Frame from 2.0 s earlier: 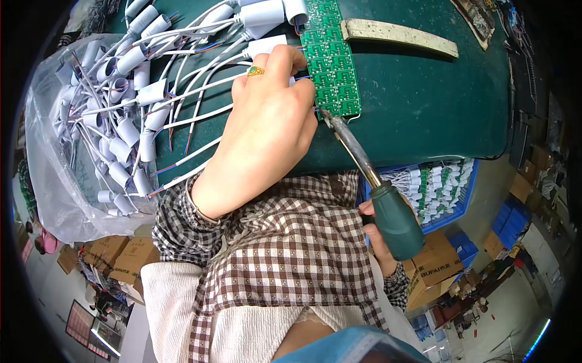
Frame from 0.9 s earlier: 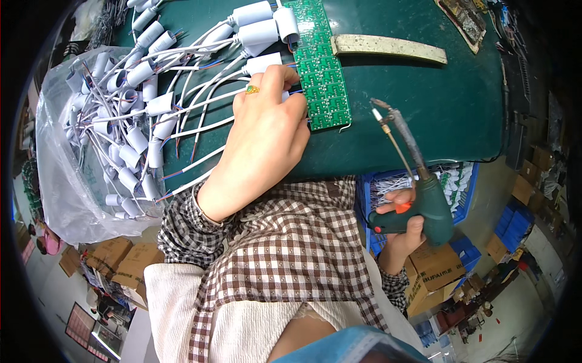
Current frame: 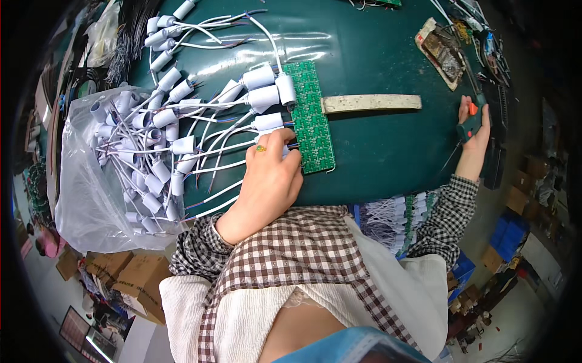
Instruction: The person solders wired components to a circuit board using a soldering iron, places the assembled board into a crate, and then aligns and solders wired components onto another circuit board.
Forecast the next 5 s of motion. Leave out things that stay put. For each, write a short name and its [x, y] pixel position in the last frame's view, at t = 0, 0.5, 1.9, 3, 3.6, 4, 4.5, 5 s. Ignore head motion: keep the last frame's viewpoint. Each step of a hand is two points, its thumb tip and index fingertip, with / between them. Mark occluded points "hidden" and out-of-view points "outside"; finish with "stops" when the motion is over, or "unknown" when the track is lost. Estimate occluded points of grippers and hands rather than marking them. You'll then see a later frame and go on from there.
green circuit board with white sockets attached: [303, 118] [303, 118] [311, 112] [317, 113] [323, 109] stops
left hand: [296, 171]/[294, 163] [257, 103]/[292, 77] [270, 105]/[256, 88] [304, 66]/[301, 65] [304, 59]/[297, 65] [305, 59]/[299, 64] [308, 61]/[305, 59] [312, 79]/[295, 62]
right hand: [484, 106]/[468, 99] [457, 107]/[467, 98] [320, 88]/[328, 74] [316, 71]/[320, 76] [315, 59]/[336, 61] [310, 62]/[325, 62] [317, 69]/[326, 74] [319, 84]/[332, 81]

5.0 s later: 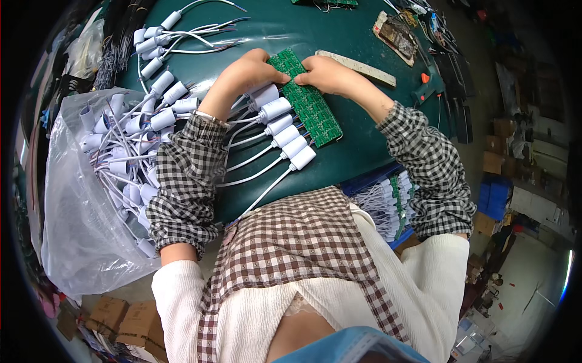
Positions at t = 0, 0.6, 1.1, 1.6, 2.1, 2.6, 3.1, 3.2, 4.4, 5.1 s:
green circuit board with white sockets attached: [299, 101] [299, 94] [299, 95] [302, 92] [298, 91] [302, 75] [333, 30] [326, 31] [394, 202] [393, 193]
narrow green circuit board strip: hidden hidden hidden [316, 88] [338, 95] [362, 112] stops
left hand: [286, 80]/[268, 70] [283, 77]/[261, 63] [285, 77]/[263, 59] [288, 74]/[266, 58] [291, 60]/[284, 62] [281, 54]/[290, 36] [311, 34]/[307, 5] [307, 31]/[302, 6] [345, 139]/[350, 109] [338, 154]/[337, 122]
right hand: [293, 83]/[303, 81] [296, 81]/[306, 83] [304, 85]/[311, 84] [311, 77]/[318, 73] [351, 87]/[354, 75] [339, 123]/[339, 103] [302, 131]/[321, 81] [290, 130]/[316, 81] [376, 218]/[384, 214] [415, 182]/[413, 185]

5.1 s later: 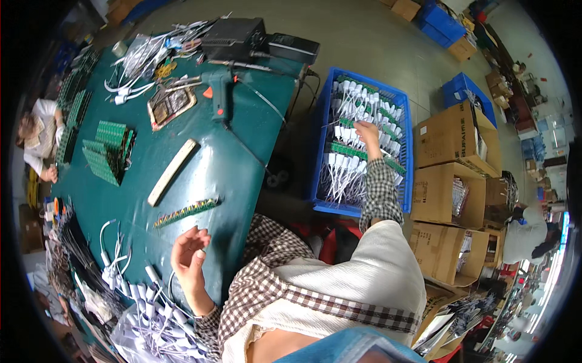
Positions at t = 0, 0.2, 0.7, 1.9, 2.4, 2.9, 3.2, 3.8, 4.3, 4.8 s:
narrow green circuit board strip: [186, 212] [186, 212] [186, 212] [178, 233] [181, 231] [176, 235] [181, 234] stops
flat off-white bar: [172, 172] [172, 172] [172, 172] [170, 180] [178, 199] [170, 201] stops
white wired lamp socket: hidden hidden [154, 270] [154, 270] [154, 270] [154, 270] [154, 270] [154, 270] [154, 270] [140, 260]
left hand: [202, 253]/[191, 228] [159, 304]/[171, 277] outside [199, 236]/[166, 227] [199, 237]/[165, 227] [187, 240]/[160, 233] outside/[148, 358] [153, 248]/[139, 240] [190, 318]/[179, 333] [153, 278]/[141, 293]
right hand: [352, 124]/[358, 124] [345, 133]/[346, 127] [158, 177]/[153, 165] [182, 179]/[162, 174] [187, 195]/[170, 200] [178, 195]/[156, 194] [112, 178]/[101, 172] [55, 129]/[56, 125] [160, 250]/[140, 256] [150, 245]/[139, 247]

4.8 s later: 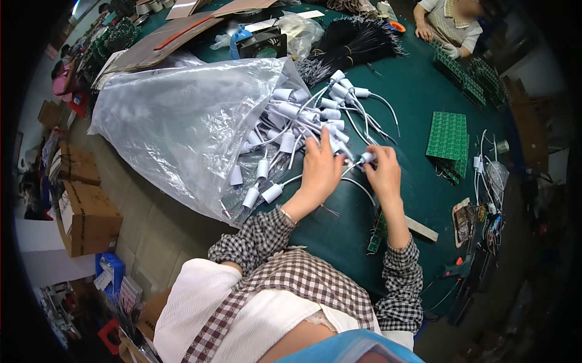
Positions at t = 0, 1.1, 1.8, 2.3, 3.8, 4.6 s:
green soldering gun: [463, 268] [463, 268] [463, 268] [463, 268] [440, 241] [431, 236]
white wired lamp socket: [367, 158] [376, 191] [377, 210] [379, 181] [388, 181] [382, 176]
left hand: [338, 159]/[321, 130] [354, 200]/[352, 188] [375, 218]/[376, 210] [376, 188]/[373, 185] [385, 189]/[385, 185] [380, 183]/[378, 181]
right hand: [366, 165]/[369, 150] [374, 206]/[376, 192] [384, 217]/[377, 216] [441, 247]/[443, 246] [428, 253]/[428, 243] [414, 250]/[413, 241]

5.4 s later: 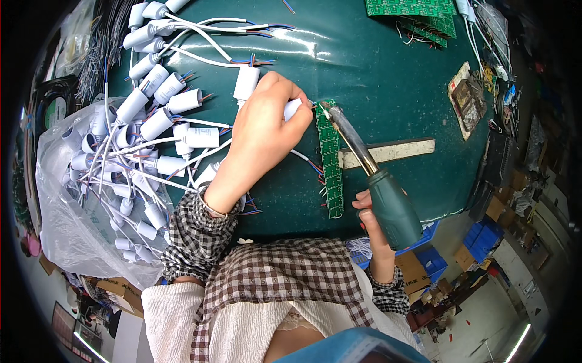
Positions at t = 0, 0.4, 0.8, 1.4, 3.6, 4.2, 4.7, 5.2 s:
green soldering gun: [391, 207] [388, 205] [385, 205] [395, 208] [390, 209] [383, 210] stops
right hand: [350, 211]/[374, 180] [346, 211]/[370, 179] [344, 211]/[364, 183] [354, 212]/[376, 181] [347, 215]/[369, 184] stops

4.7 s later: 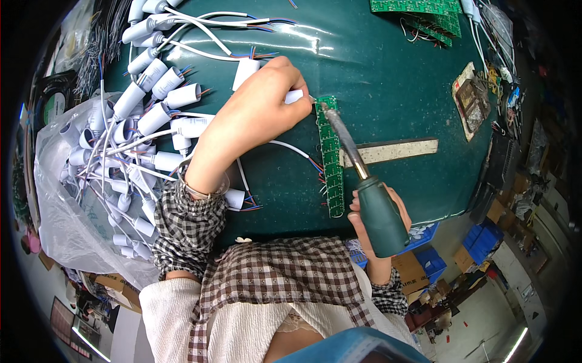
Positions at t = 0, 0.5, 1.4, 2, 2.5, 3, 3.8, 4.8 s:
green soldering gun: [380, 214] [383, 212] [397, 213] [456, 202] [480, 178] [479, 197] [450, 196] [443, 198]
white wired lamp socket: [293, 96] [293, 95] [292, 96] [277, 95] [274, 93] [277, 93] [285, 100] hidden
white wired lamp socket: [246, 74] [246, 74] [246, 74] [246, 74] [246, 74] [246, 74] [246, 74] [293, 117]
left hand: [303, 97]/[298, 93] [303, 97]/[298, 93] [302, 97]/[298, 93] [291, 97]/[286, 92] [290, 96]/[282, 93] [293, 96]/[286, 91] [225, 22]/[198, 25] [304, 119]/[302, 107]
right hand: [341, 211]/[367, 187] [341, 211]/[367, 185] [361, 213]/[374, 186] [458, 203]/[447, 178] [485, 170]/[478, 158] [482, 192]/[475, 174] [450, 199]/[434, 169] [442, 206]/[424, 175]

